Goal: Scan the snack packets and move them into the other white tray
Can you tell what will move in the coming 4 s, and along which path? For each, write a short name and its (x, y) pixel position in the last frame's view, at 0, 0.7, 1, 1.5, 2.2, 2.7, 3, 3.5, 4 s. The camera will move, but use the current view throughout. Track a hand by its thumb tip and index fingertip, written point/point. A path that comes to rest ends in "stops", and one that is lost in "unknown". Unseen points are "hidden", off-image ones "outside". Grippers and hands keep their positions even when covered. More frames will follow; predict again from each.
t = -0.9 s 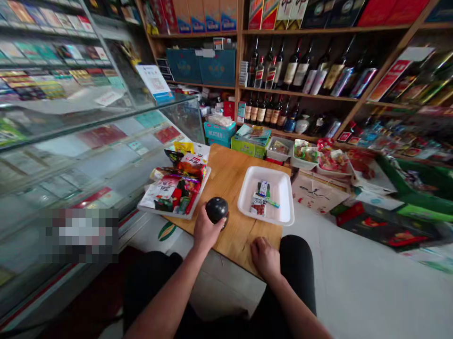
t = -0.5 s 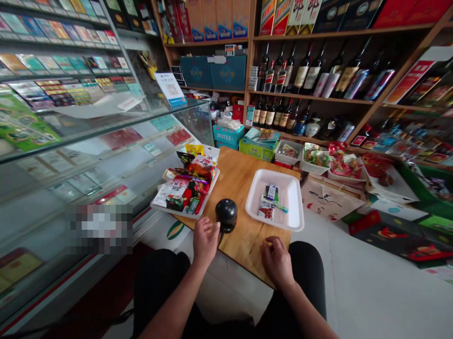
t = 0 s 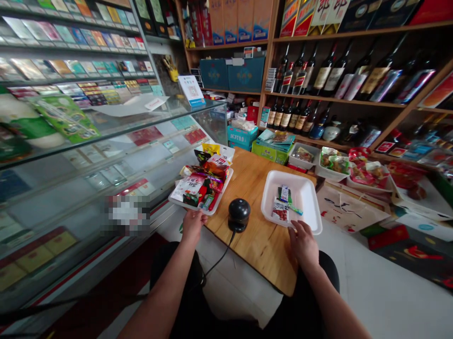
green snack packet: (192, 198) (192, 198) (192, 198) (192, 198) (192, 198) (192, 198) (193, 196) (193, 190) (222, 202)
left hand: (205, 207)/(202, 211) (205, 232)/(203, 235) (211, 243)/(209, 244) (193, 218)/(191, 215) (172, 223)/(166, 214) (184, 211)/(181, 201) (187, 199)/(188, 192) (184, 186)/(185, 186) (213, 196)/(212, 195)
right hand: (293, 229)/(292, 222) (261, 253)/(263, 256) (261, 253)/(264, 255) (262, 253)/(264, 255) (262, 254)/(264, 255) (262, 253)/(263, 255) (262, 253)/(265, 256) (255, 237)/(255, 241) (241, 204)/(239, 199)

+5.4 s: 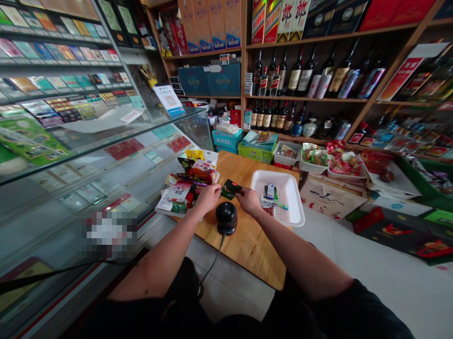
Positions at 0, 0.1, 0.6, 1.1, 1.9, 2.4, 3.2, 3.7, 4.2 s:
green snack packet: (230, 190) (230, 190) (231, 193) (233, 193) (235, 190) (256, 190) (270, 202) stops
left hand: (222, 191)/(223, 194) (222, 192)/(224, 194) (223, 192)/(224, 196) (224, 191)/(226, 195) (221, 188)/(224, 187) (241, 188)/(243, 189) (264, 218)/(268, 220) (263, 214)/(267, 212) (199, 215)/(200, 208)
right hand: (238, 194)/(236, 195) (238, 195)/(236, 196) (239, 198)/(237, 201) (239, 197)/(238, 198) (239, 191)/(239, 193) (263, 192)/(264, 191) (284, 218)/(283, 217) (275, 206)/(274, 205) (214, 205)/(213, 202)

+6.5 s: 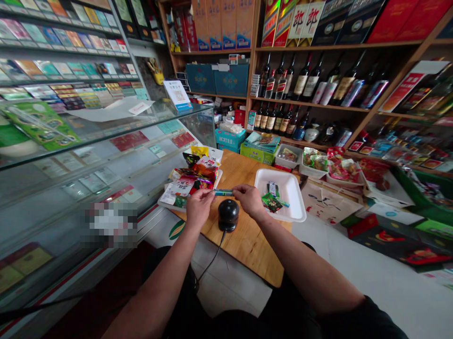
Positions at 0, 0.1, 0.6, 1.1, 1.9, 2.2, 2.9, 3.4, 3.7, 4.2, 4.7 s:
thin teal snack stick: (223, 193) (226, 192) (229, 190) (231, 191) (231, 194) (233, 192) (270, 198) (276, 204) (280, 208) (285, 214) (285, 214)
left hand: (215, 192)/(214, 191) (218, 191)/(217, 191) (223, 190)/(222, 189) (226, 189)/(225, 190) (225, 188)/(225, 194) (228, 186)/(228, 192) (271, 193)/(270, 197) (280, 202)/(281, 202) (272, 194)/(274, 189) (183, 200)/(186, 186) (176, 181)/(177, 178)
right hand: (235, 191)/(232, 192) (237, 191)/(235, 191) (242, 190)/(239, 189) (243, 193)/(239, 192) (242, 197)/(238, 196) (244, 196)/(240, 194) (276, 198)/(274, 197) (283, 200)/(282, 198) (271, 188)/(270, 187) (249, 196)/(247, 195) (249, 206)/(245, 206)

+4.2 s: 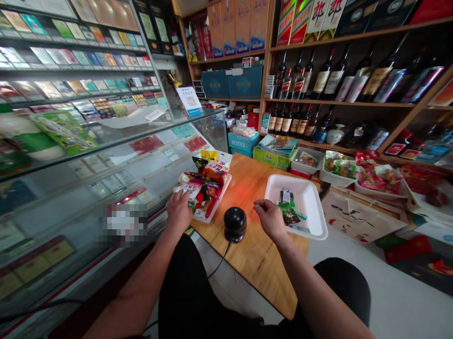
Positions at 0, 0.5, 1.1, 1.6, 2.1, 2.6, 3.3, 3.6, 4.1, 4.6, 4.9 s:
red and white snack packet: (191, 190) (189, 185) (213, 206) (225, 200) (232, 196) (236, 190) (239, 192) (239, 196) stops
left hand: (188, 206)/(192, 191) (179, 186)/(181, 183) (203, 205)/(207, 199) (212, 208)/(209, 204) (224, 204)/(223, 203) (228, 193)/(228, 193) (231, 191)/(232, 193) stops
right hand: (256, 206)/(254, 205) (255, 218)/(250, 218) (232, 208)/(232, 201) (237, 207)/(235, 210) (244, 201)/(242, 202) (248, 195)/(247, 200) (250, 201)/(248, 205) stops

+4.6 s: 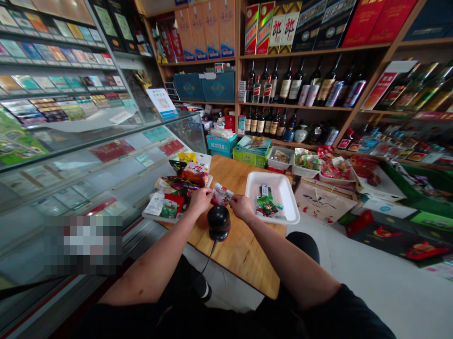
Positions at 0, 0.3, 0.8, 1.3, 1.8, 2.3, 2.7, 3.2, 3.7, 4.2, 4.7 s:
red and white snack packet: (222, 196) (222, 196) (222, 196) (237, 189) (276, 199) (280, 206) (276, 210) stops
left hand: (213, 193)/(215, 193) (215, 192)/(216, 193) (215, 191)/(215, 192) (222, 186)/(225, 188) (256, 199)/(259, 197) (272, 208)/(273, 199) (262, 240)/(266, 234) (191, 264)/(195, 258) (106, 254)/(98, 253) (82, 247)/(57, 257) (84, 243)/(62, 253)
right hand: (231, 201)/(229, 205) (231, 200)/(230, 205) (231, 198)/(230, 203) (241, 192)/(241, 195) (276, 200)/(275, 199) unknown

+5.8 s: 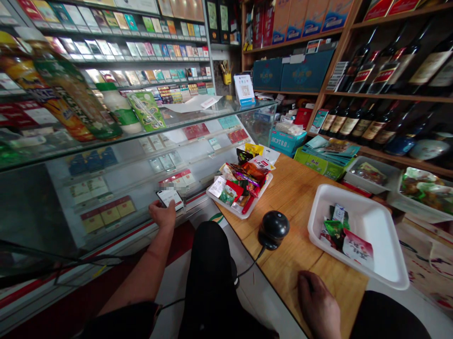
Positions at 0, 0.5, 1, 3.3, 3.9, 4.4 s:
right hand: (303, 279)/(300, 277) (303, 279)/(301, 277) (303, 278)/(300, 277) (301, 278)/(300, 277) (292, 242)/(290, 240) (273, 232)/(267, 231)

